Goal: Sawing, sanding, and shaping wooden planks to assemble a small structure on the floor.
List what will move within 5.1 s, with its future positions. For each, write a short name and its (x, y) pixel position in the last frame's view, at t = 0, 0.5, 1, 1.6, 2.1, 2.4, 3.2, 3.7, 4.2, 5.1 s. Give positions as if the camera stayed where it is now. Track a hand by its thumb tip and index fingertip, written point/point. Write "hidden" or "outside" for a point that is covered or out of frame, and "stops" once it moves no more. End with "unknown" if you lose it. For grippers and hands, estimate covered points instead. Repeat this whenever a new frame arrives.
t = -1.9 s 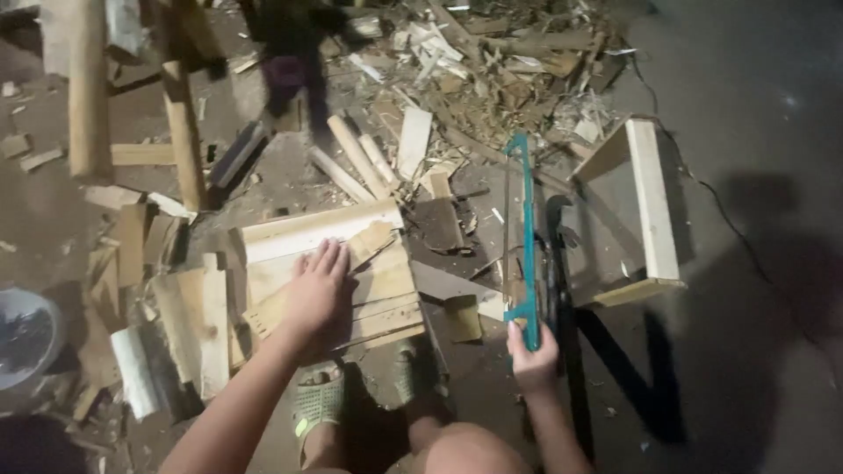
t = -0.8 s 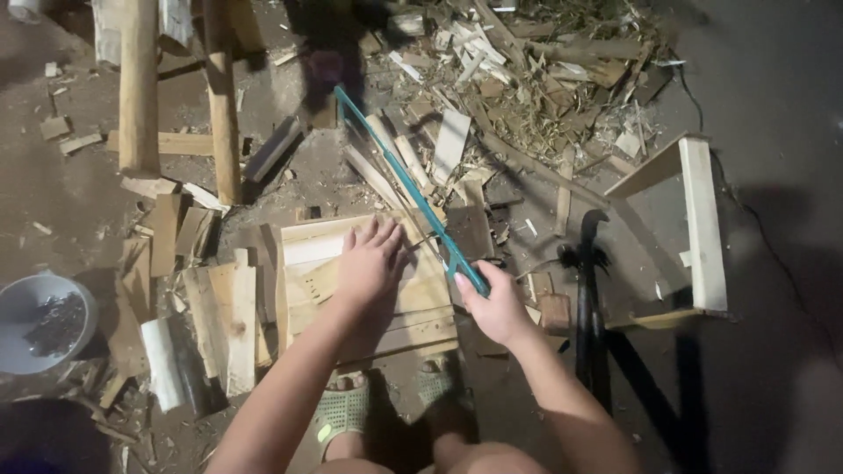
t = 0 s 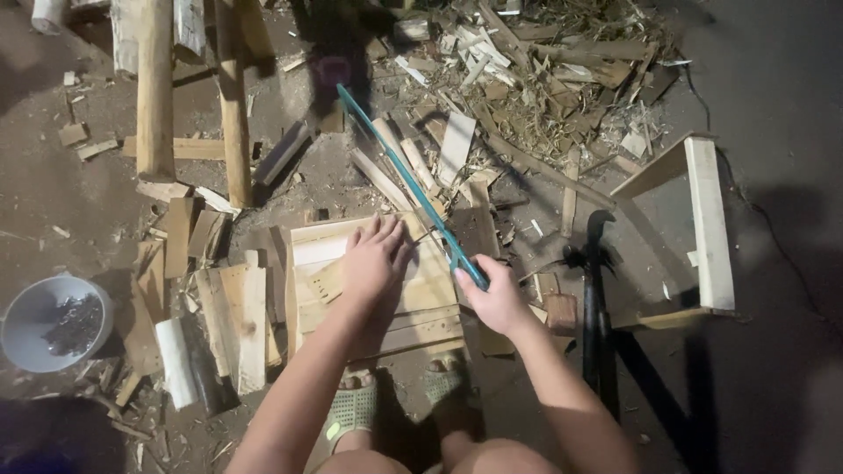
teal hacksaw: (416, 190) (433, 217) (453, 223) (471, 250) (406, 174) (471, 259) (471, 255) (401, 175) (478, 251) (439, 219)
right hand: (458, 273)/(463, 282) (481, 306)/(487, 320) (497, 287)/(506, 315) (529, 351)/(532, 370) (444, 254)/(450, 275) (538, 377)/(536, 377) (536, 361)/(540, 369) (452, 254)/(462, 276) (557, 357)/(555, 367) (493, 292)/(507, 321)

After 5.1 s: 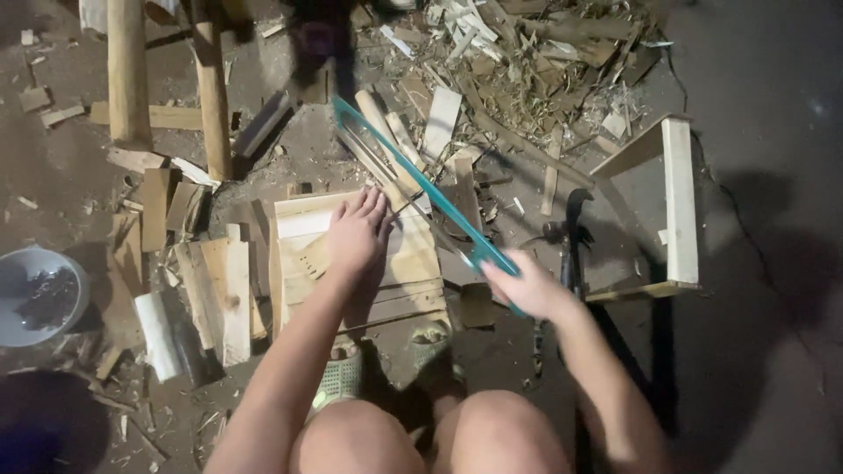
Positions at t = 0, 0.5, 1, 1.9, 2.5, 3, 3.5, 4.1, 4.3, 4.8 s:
teal hacksaw: (429, 192) (473, 236) (418, 163) (404, 167) (468, 224) (404, 155) (446, 196) (465, 223) (471, 220) (407, 161)
right hand: (481, 268)/(494, 295) (544, 347)/(546, 357) (473, 234)/(479, 254) (456, 239)/(464, 261) (539, 303)/(550, 340) (456, 238)/(465, 265) (497, 273)/(512, 306) (524, 333)/(527, 353) (533, 314)/(547, 345) (454, 249)/(462, 266)

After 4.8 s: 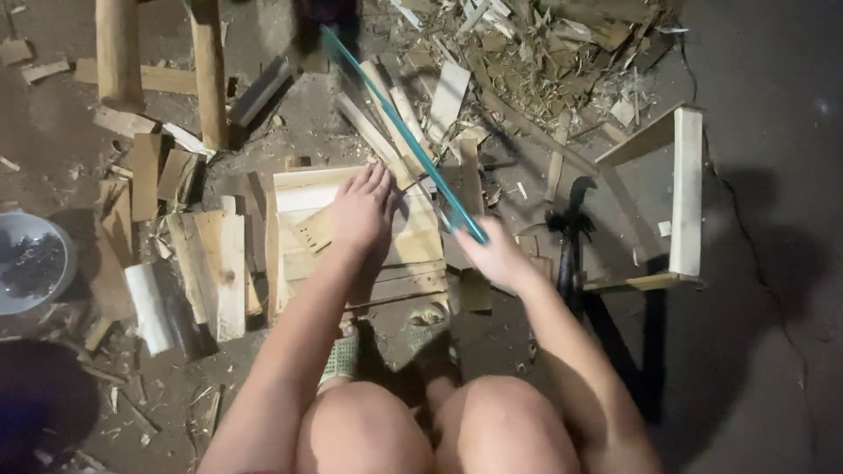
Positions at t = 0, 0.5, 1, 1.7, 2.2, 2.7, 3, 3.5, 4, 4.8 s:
teal hacksaw: (408, 138) (440, 171) (471, 218) (425, 160) (417, 143) (456, 210) (462, 203) (427, 154) (413, 143) (409, 116)
right hand: (454, 232)/(462, 250) (490, 260)/(505, 297) (536, 332)/(534, 344) (478, 261)/(488, 284) (470, 224)/(472, 247) (517, 320)/(514, 327) (519, 294)/(514, 313) (477, 249)/(478, 273) (462, 250)/(466, 266) (451, 217)/(456, 241)

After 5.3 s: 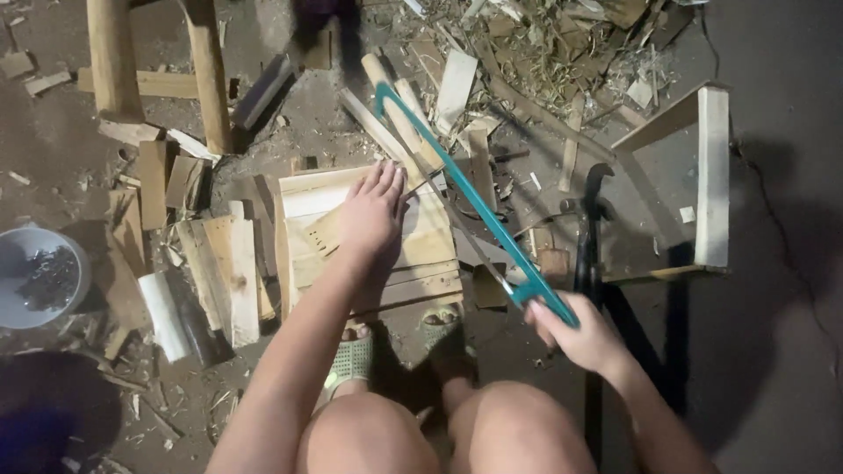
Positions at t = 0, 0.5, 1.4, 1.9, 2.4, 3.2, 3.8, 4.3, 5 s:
teal hacksaw: (473, 199) (441, 159) (426, 148) (468, 176) (422, 127) (408, 124) (461, 182) (409, 129) (405, 122)
left hand: (410, 198)/(403, 170) (412, 197)/(403, 168) (407, 198)/(400, 167) (408, 198)/(400, 167) (410, 199)/(403, 169) (395, 187)/(390, 160) stops
right hand: (535, 308)/(536, 331) (492, 265)/(500, 291) (468, 257)/(474, 278) (520, 271)/(530, 290) (457, 228)/(464, 249) (464, 231)/(471, 250) (522, 272)/(542, 313) (459, 221)/(470, 244) (447, 196)/(450, 223)

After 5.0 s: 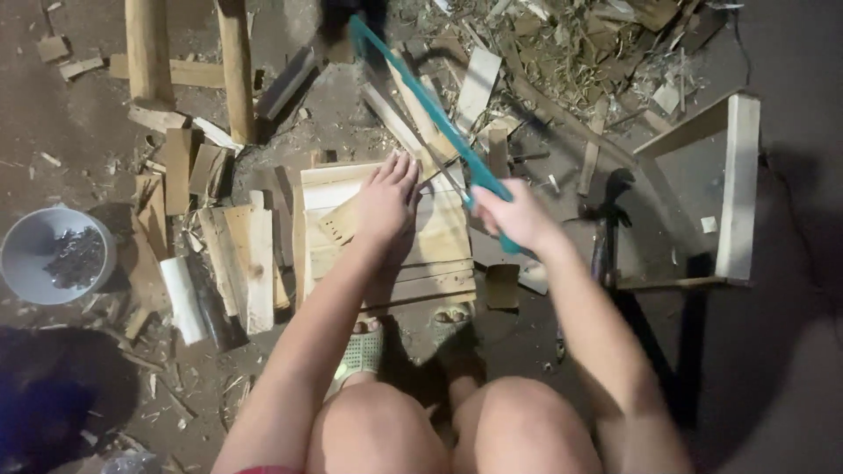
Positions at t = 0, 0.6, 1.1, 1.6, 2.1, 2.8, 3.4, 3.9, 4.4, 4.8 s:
teal hacksaw: (433, 117) (498, 208) (426, 115) (490, 199) (421, 109) (490, 170) (438, 136) (497, 199) (413, 97) (452, 155)
left hand: (423, 188)/(417, 162) (420, 187)/(414, 161) (419, 189)/(416, 161) (420, 187)/(416, 159) (419, 185)/(414, 157) (418, 184)/(414, 155) (416, 184)/(411, 157) stops
right hand: (474, 192)/(476, 219) (557, 316)/(558, 346) (469, 205)/(470, 230) (547, 308)/(547, 334) (459, 188)/(460, 209) (552, 254)/(559, 292) (475, 240)/(483, 262) (558, 295)/(565, 325) (454, 166)/(461, 190) (497, 248)/(502, 269)

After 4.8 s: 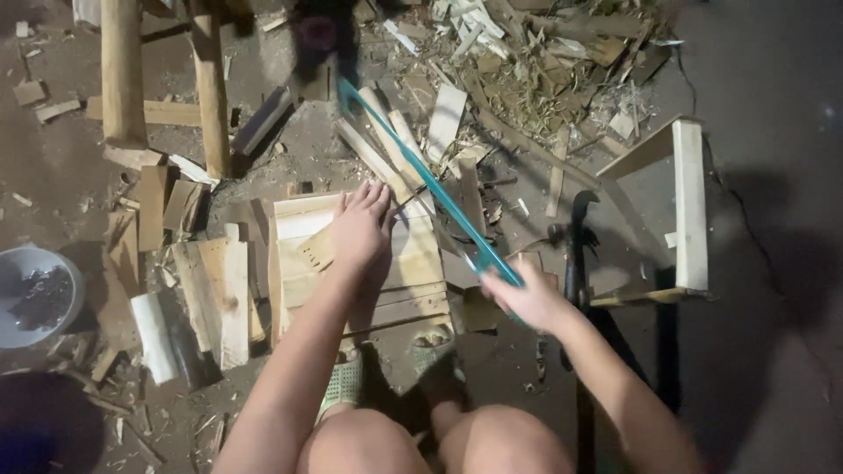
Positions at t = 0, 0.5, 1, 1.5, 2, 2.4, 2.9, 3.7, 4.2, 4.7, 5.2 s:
teal hacksaw: (433, 188) (483, 195) (403, 138) (494, 223) (439, 154) (399, 132) (493, 223) (420, 141) (470, 203) (399, 120) (492, 222)
left hand: (395, 213)/(389, 186) (396, 200)/(389, 173) (392, 195)/(386, 171) (397, 195)/(391, 168) (391, 197)/(385, 166) (392, 196)/(385, 168) (394, 192)/(386, 167) (396, 192)/(387, 162) (398, 202)/(394, 172) (395, 196)/(391, 166) (395, 190)/(390, 168)
right hand: (482, 277)/(487, 297) (546, 269)/(544, 292) (444, 219)/(448, 232) (557, 323)/(551, 336) (487, 210)/(493, 239) (439, 206)/(447, 227) (556, 321)/(546, 330) (456, 220)/(462, 241) (514, 276)/(514, 302) (440, 204)/(441, 222) (555, 322)/(548, 333)

